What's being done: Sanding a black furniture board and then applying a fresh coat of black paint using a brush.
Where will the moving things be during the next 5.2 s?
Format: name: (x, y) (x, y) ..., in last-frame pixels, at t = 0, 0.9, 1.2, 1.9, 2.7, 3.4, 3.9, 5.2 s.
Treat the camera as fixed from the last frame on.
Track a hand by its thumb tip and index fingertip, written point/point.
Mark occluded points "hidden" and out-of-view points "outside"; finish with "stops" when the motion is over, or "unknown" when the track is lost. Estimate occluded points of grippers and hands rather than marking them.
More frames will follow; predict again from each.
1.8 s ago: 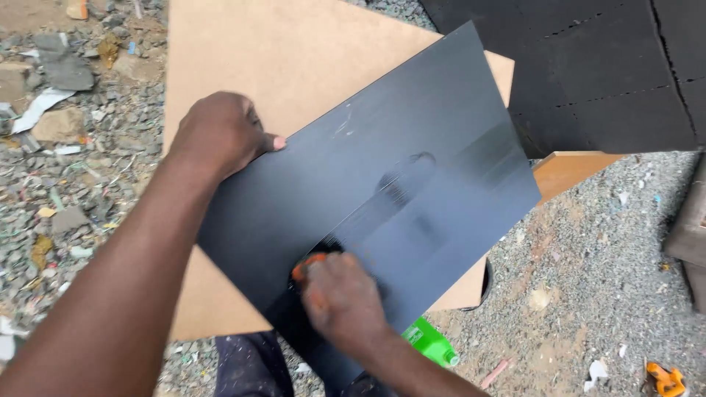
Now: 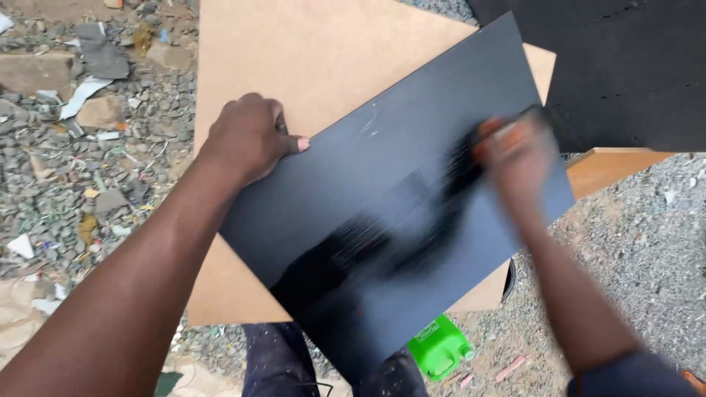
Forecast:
orange cloth paint pad: (496, 140) (549, 84) (226, 298) (359, 181) (509, 291) (468, 267) (474, 286) (396, 149)
left hand: (308, 145)/(278, 143) (305, 143)/(276, 140) (307, 140)/(277, 139) (303, 147)/(276, 143) (520, 361)/(519, 334) (488, 325)/(474, 308) (472, 308)/(457, 282) (271, 106)/(273, 113)
right hand: (491, 140)/(492, 141) (555, 79)/(554, 77) (249, 297)/(246, 299) (354, 168)/(364, 187) (509, 293)/(512, 290) (480, 269)/(472, 268) (479, 285)/(477, 280) (392, 142)/(401, 128)

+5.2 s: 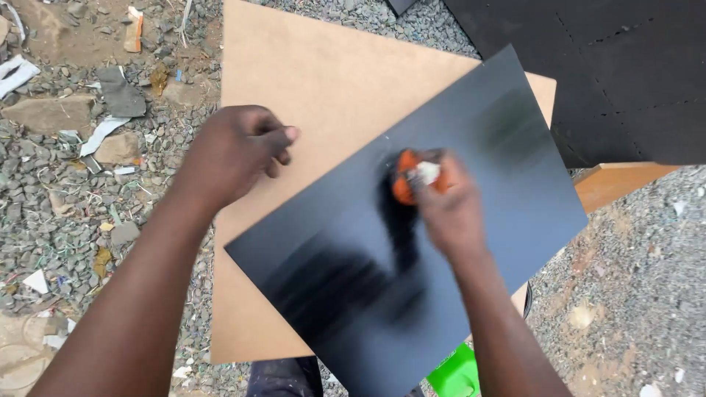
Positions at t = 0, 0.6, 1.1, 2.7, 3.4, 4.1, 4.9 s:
orange cloth paint pad: (413, 178) (464, 123) (260, 297) (195, 336) (404, 138) (544, 10) (253, 196)
left hand: (292, 143)/(293, 149) (330, 113)/(296, 139) (333, 114)/(296, 130) (329, 116)/(288, 127) (326, 105)/(287, 125) (333, 82)/(287, 120) (300, 71)/(278, 121)
right hand: (409, 171)/(417, 158) (438, 138)/(436, 145) (273, 291)/(268, 296) (213, 301)/(212, 297) (405, 125)/(414, 126) (543, 5)/outside (249, 212)/(251, 210)

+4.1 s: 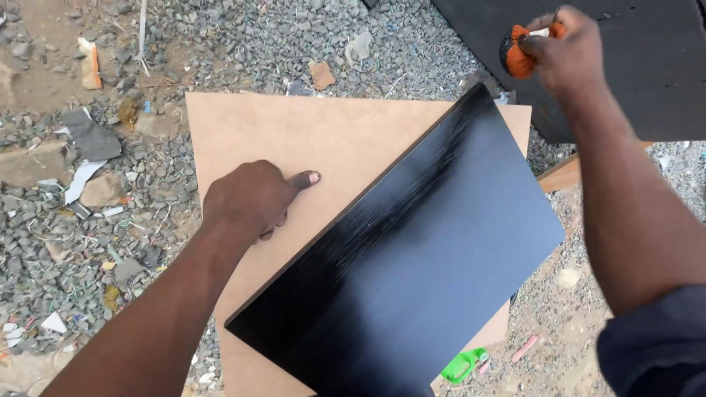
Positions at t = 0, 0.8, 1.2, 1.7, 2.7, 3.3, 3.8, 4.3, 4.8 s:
orange cloth paint pad: (523, 51) (258, 283) outside (219, 367) (524, 316) (481, 274) (484, 290) (490, 298) (480, 276)
left hand: (318, 173)/(280, 225) (287, 180)/(272, 226) (54, 353)/(102, 354) outside outside/(523, 369) (528, 360)/(501, 335) (499, 333)/(478, 314) (485, 326)/(466, 301) (481, 324)/(464, 302)
right hand: (521, 46)/(530, 41) (256, 303)/(257, 294) outside/(228, 389) (228, 374)/(222, 367) (527, 322)/(526, 309) (483, 278)/(480, 276) (492, 288)/(485, 282) (490, 292)/(492, 291) (485, 278)/(483, 277)

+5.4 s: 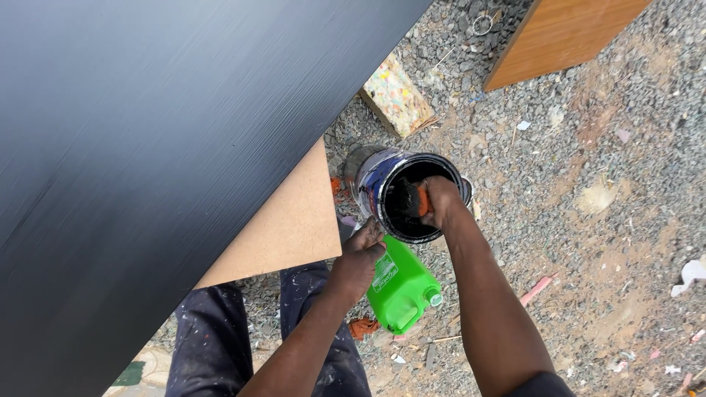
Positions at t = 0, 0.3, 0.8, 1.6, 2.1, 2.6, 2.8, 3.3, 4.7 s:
orange cloth paint pad: (415, 200) (407, 206) (399, 207) (200, 248) (59, 383) outside (221, 214) (81, 314) outside
left hand: (384, 242)/(373, 219) (388, 237)/(376, 215) (385, 238)/(376, 216) outside outside outside outside outside outside
right hand: (423, 185)/(421, 190) (413, 200)/(413, 196) (407, 191)/(407, 197) (189, 258)/(210, 223) outside outside (231, 219)/(239, 204) (88, 314)/(84, 322) outside

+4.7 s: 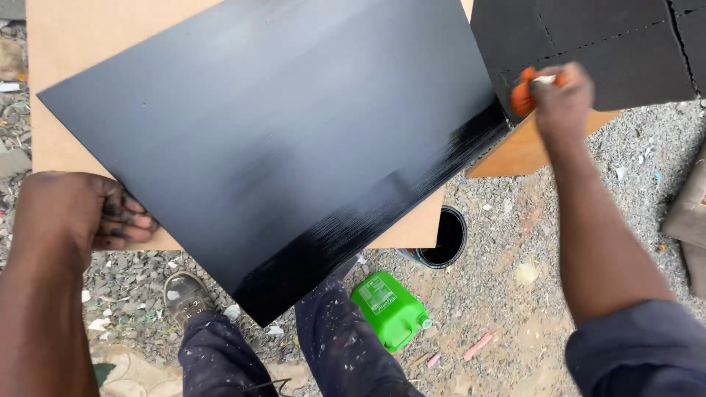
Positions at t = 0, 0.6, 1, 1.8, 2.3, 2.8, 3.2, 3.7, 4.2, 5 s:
orange cloth paint pad: (528, 92) (260, 236) (524, 65) (230, 345) (453, 233) (424, 218) (431, 231) (436, 245) (430, 249) (427, 255)
left hand: (113, 203)/(136, 206) (113, 192)/(138, 197) (118, 191)/(137, 200) (125, 256)/(138, 261) (442, 287)/(437, 293) (434, 273)/(424, 271) (436, 270)/(429, 268) (428, 271)/(422, 268) (415, 258)/(403, 239) (411, 265)/(398, 248)
right hand: (531, 86)/(533, 82) (264, 242)/(256, 234) (526, 64)/(528, 56) (229, 345)/(224, 333) (453, 235)/(457, 232) (425, 218)/(425, 221) (441, 231)/(437, 224) (439, 239)/(430, 238) (431, 237)/(429, 241) (431, 251)/(426, 250)

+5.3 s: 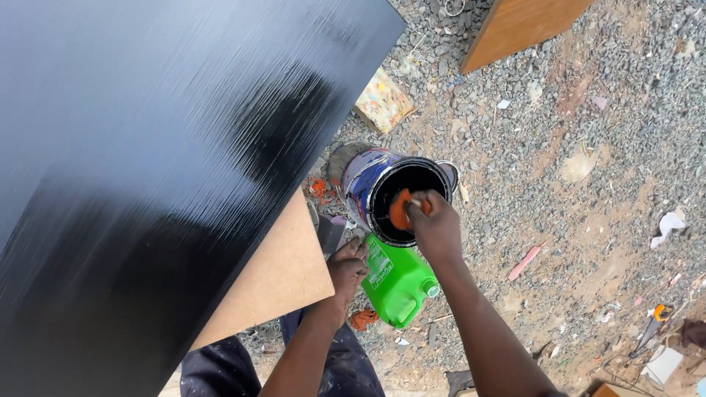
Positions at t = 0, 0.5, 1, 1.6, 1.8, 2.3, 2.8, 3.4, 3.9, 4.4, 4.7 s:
orange cloth paint pad: (404, 208) (392, 183) (403, 223) (402, 224) (408, 231) (347, 281) outside outside outside outside (70, 298)
left hand: (365, 267)/(356, 238) (367, 266)/(361, 241) (377, 254)/(367, 231) (373, 253)/(363, 226) (375, 257)/(364, 229) outside outside outside outside outside outside
right hand: (407, 208)/(408, 201) (395, 184)/(396, 180) (412, 212)/(404, 209) (396, 209)/(400, 208) (400, 218)/(399, 220) (363, 293)/(356, 237) outside outside outside outside (57, 308)/(70, 289)

